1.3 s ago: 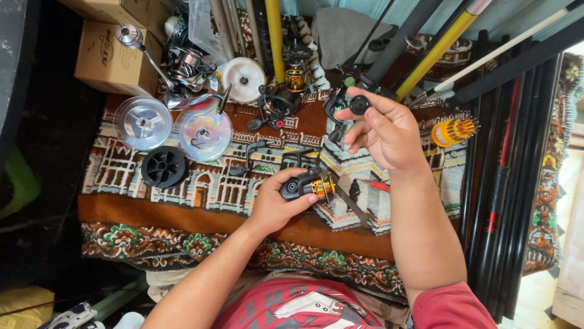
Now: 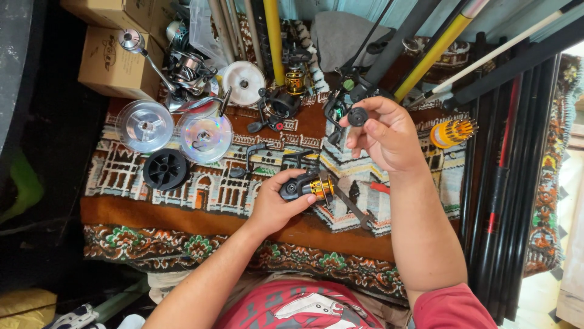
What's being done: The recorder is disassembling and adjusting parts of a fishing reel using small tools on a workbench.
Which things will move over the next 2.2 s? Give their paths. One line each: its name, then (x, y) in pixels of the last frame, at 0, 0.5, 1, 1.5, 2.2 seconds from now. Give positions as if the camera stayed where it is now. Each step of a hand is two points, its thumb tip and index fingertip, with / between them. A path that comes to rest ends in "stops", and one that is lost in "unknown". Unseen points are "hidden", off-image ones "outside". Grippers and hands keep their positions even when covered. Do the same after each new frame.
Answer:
black and gold spinning reel: (310, 186) (309, 187) (303, 173) (310, 169) (308, 173)
round black drag knob: (358, 117) (344, 133) (332, 167) (333, 168) (331, 173)
left hand: (315, 202)/(307, 177) (315, 200)/(307, 178) (305, 181)/(300, 165) (310, 177)/(306, 161) (307, 179)/(304, 163)
right hand: (369, 122)/(359, 107) (353, 135)/(352, 127) (337, 174)/(343, 168) (334, 176)/(339, 174) (333, 181)/(337, 180)

